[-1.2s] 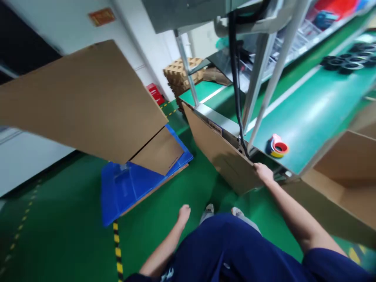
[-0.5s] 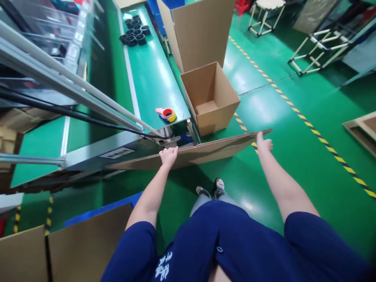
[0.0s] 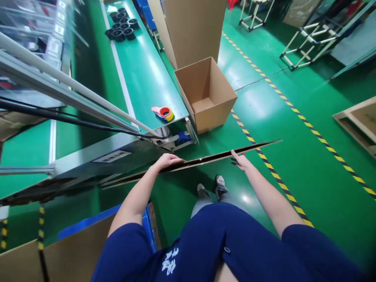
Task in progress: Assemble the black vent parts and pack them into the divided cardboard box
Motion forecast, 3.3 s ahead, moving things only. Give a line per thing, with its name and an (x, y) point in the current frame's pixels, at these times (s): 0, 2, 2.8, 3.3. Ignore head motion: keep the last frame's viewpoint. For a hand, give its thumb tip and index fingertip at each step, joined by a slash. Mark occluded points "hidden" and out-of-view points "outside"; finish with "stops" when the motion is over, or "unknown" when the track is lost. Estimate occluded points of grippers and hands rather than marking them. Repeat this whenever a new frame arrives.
folding brown cardboard box: (194, 163) (222, 175) (216, 174) (218, 177)
left hand: (181, 160)/(180, 162) (212, 191)/(209, 181) (210, 181)/(203, 179) (210, 168)/(201, 168)
right hand: (230, 151)/(234, 151) (218, 180)/(210, 180) (231, 166)/(228, 157) (232, 172)/(223, 164)

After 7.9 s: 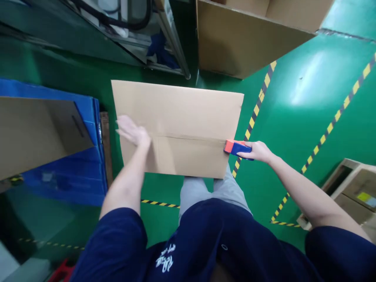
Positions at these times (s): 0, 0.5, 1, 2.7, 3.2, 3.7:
folding brown cardboard box: (176, 132) (185, 127) (191, 126) (189, 126) (196, 121) (194, 140)
blue and orange tape dispenser: (238, 149) (259, 147) (260, 147) (238, 149) (222, 197) (225, 199)
left hand: (147, 125)/(137, 115) (220, 134)/(217, 123) (239, 152)/(237, 149) (244, 80)/(241, 85) (250, 78)/(237, 85) (217, 171)/(215, 165)
right hand: (237, 153)/(238, 146) (259, 153)/(262, 148) (251, 147)/(252, 147) (237, 151)/(232, 152) (221, 199)/(220, 200) (223, 204)/(221, 204)

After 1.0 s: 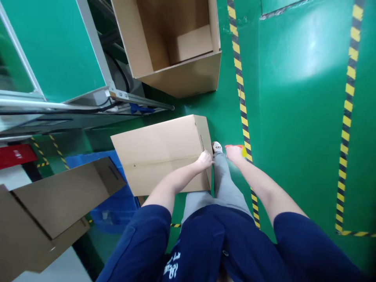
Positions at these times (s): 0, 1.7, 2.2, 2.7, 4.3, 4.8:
folding brown cardboard box: (164, 155) (163, 156) (171, 149) (163, 167) (148, 163) (150, 167)
blue and orange tape dispenser: (236, 151) (201, 164) (215, 209) (217, 212) (124, 206) (140, 219)
left hand: (216, 163)/(216, 159) (187, 108)/(189, 111) (191, 105)/(186, 112) (195, 187)/(194, 180) (115, 134)/(111, 130) (117, 142)/(116, 142)
right hand: (226, 154)/(230, 154) (198, 166)/(201, 167) (212, 212)/(215, 212) (214, 217)/(216, 216) (120, 212)/(125, 213) (136, 224)/(142, 224)

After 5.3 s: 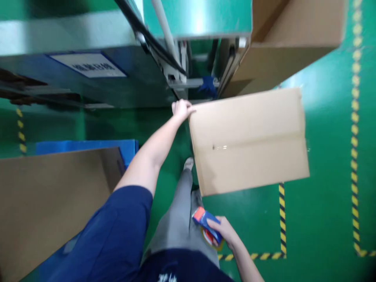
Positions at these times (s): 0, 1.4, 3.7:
folding brown cardboard box: (250, 143) (246, 145) (298, 141)
blue and orange tape dispenser: (207, 225) outside outside
left hand: (196, 109)/(192, 107) (204, 191)/(202, 192) (302, 84)/(296, 81)
right hand: (210, 211)/(213, 221) (188, 107)/(185, 104) (320, 166)/(308, 163)

